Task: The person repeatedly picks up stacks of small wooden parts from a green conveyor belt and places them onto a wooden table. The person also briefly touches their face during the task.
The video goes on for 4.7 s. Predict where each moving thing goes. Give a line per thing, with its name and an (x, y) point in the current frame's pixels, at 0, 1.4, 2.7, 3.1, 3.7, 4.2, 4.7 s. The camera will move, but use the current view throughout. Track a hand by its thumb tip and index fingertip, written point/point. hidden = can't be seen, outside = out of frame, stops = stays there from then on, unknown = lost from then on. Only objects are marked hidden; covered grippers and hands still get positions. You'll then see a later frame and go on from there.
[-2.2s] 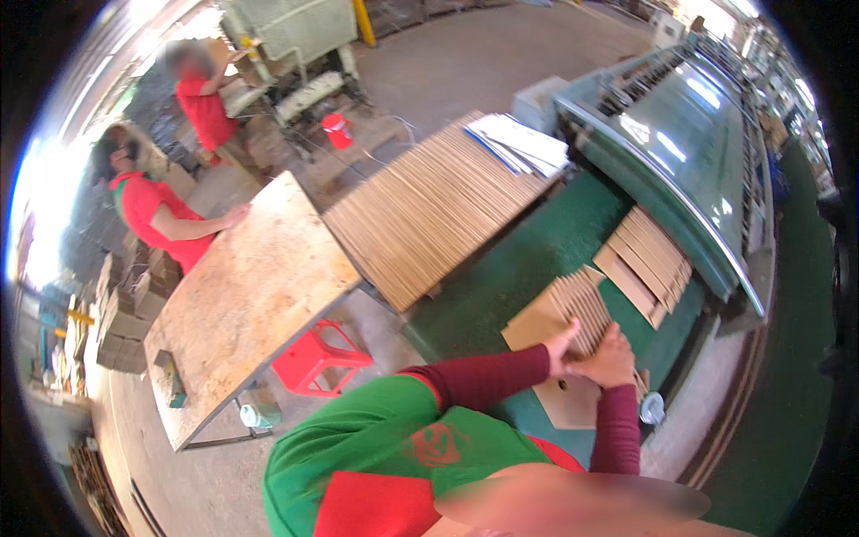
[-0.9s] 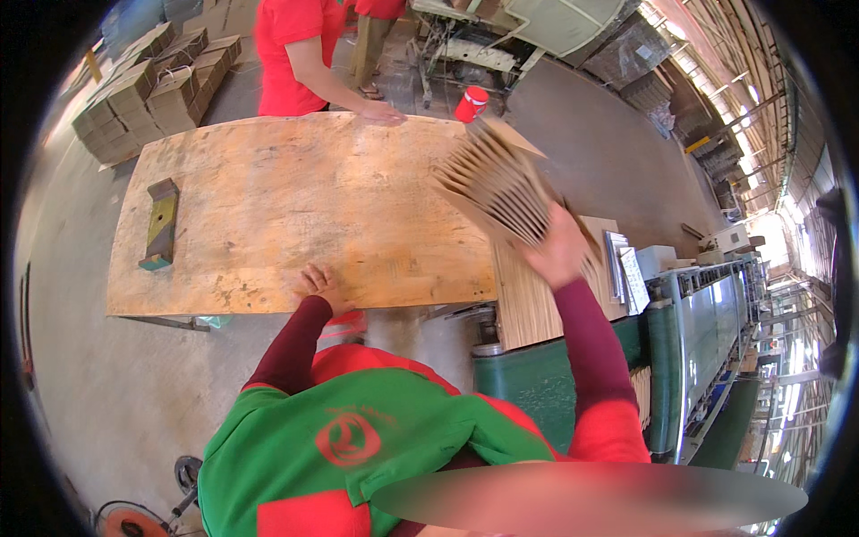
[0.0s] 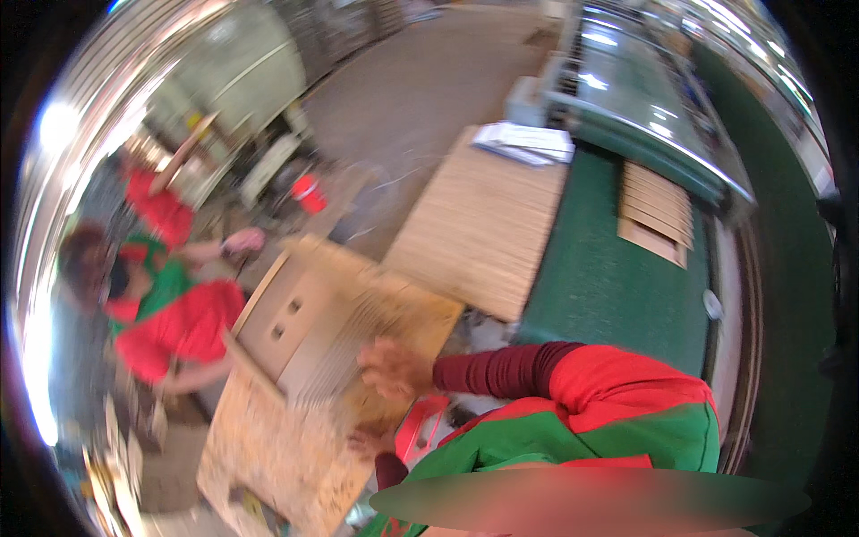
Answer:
stack of folded brown cardboard pieces: (655, 212) (655, 212) (655, 212) (655, 212) (652, 214) (641, 262) (628, 317)
left hand: (390, 422)/(351, 429) (515, 303)/(469, 285) (507, 314)/(460, 293) (511, 319)/(464, 297) unknown
right hand: (384, 388)/(371, 377) (634, 262)/(651, 246) (651, 201)/(657, 202) (651, 190)/(656, 189) (650, 199)/(657, 197) (637, 239)/(651, 240) (629, 269)/(645, 272)

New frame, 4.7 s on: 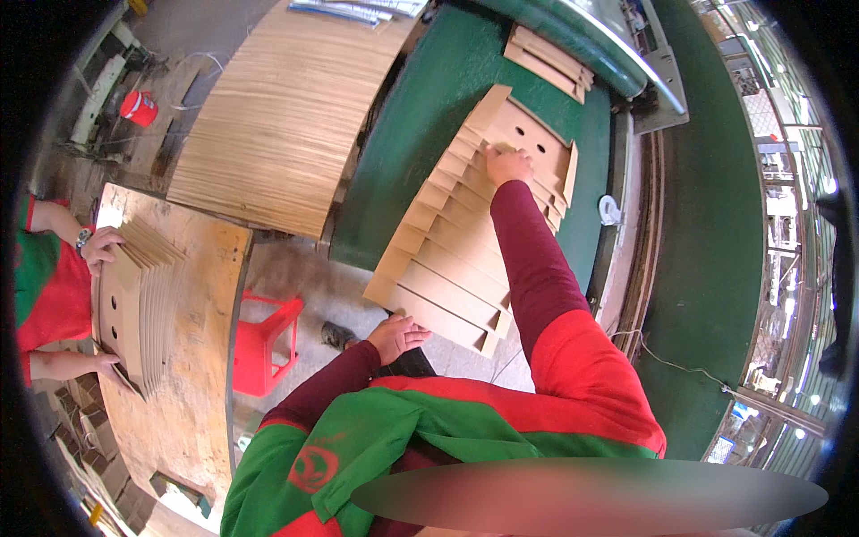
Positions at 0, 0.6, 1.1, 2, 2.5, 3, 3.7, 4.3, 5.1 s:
stack of folded brown cardboard pieces: (476, 222) (547, 150) (541, 151) (504, 218) (186, 204) (88, 274) (111, 276) (109, 245) hidden
left hand: (406, 312)/(423, 316) (510, 145)/(504, 154) (516, 114)/(507, 131) (245, 294)/(249, 290) (191, 374)/(178, 387) (189, 373)/(177, 384) (191, 371)/(179, 383) (190, 372)/(177, 383) (271, 284)/(232, 275)
right hand: (491, 146)/(514, 152) (552, 103)/(561, 100) (540, 149)/(560, 122) (544, 185)/(559, 146) (291, 180)/(283, 162) (98, 341)/(105, 328) (122, 340)/(133, 313) (101, 309)/(126, 288) (463, 244)/(459, 248)

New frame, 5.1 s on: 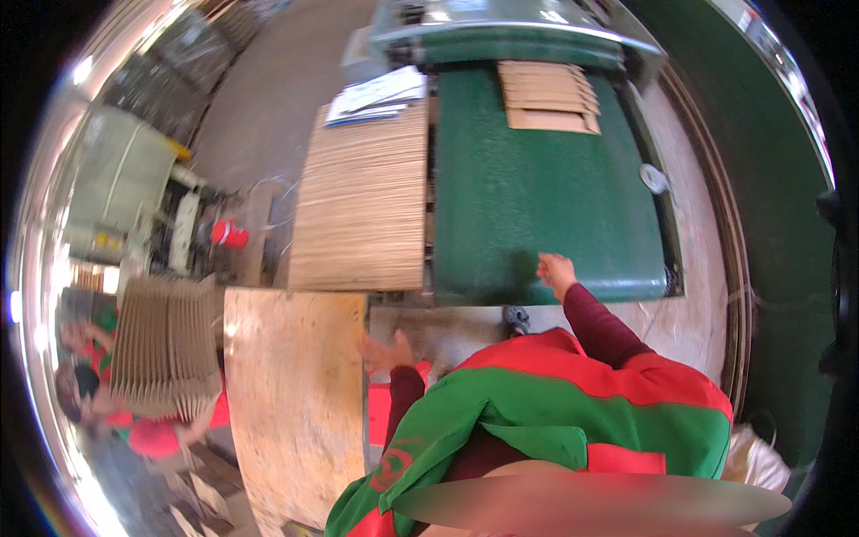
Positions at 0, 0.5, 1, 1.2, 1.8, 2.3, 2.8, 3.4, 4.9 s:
stack of folded brown cardboard pieces: (548, 98) (548, 98) (548, 98) (548, 98) (548, 98) (548, 98) (548, 98) (548, 98) (552, 140)
left hand: (394, 336)/(358, 335) (430, 250)/(384, 225) (431, 256)/(386, 232) (433, 253)/(387, 231) (432, 254)/(385, 233) (433, 258)/(384, 238) (430, 257)/(384, 238) (408, 266)/(365, 244) (523, 178)/(524, 178)
right hand: (540, 257)/(540, 261) (548, 206)/(557, 191) (532, 129)/(546, 117) (536, 113)/(549, 105) (533, 96)/(539, 93) (524, 82)/(538, 70) (530, 100)/(541, 82) (524, 106)/(533, 87) (546, 167)/(547, 131)

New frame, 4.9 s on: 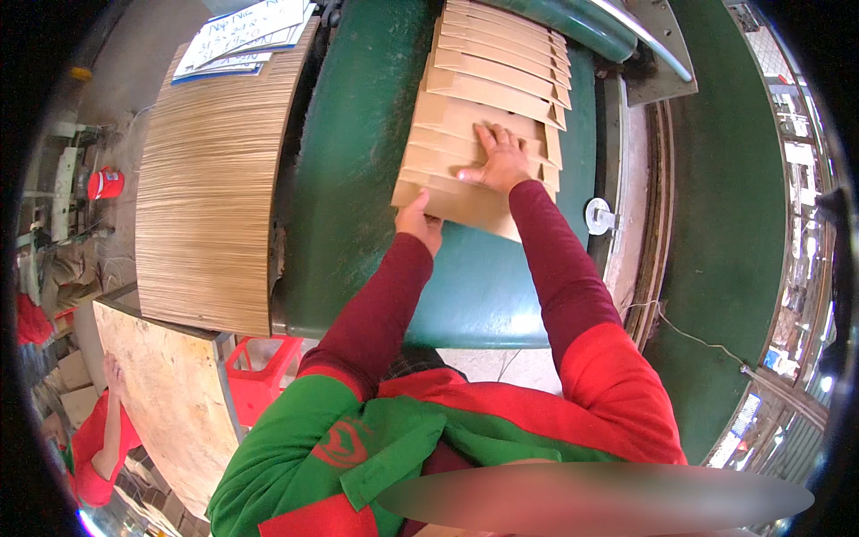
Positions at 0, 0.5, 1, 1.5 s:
stack of folded brown cardboard pieces: (476, 161) (382, 400) (399, 279) (146, 467)
left hand: (418, 193)/(421, 186) (341, 294)/(361, 276) (337, 184)/(386, 177) (203, 434)/(203, 409)
right hand: (456, 184)/(478, 127) (418, 367)/(401, 275) (449, 225)/(461, 184) (232, 362)/(202, 365)

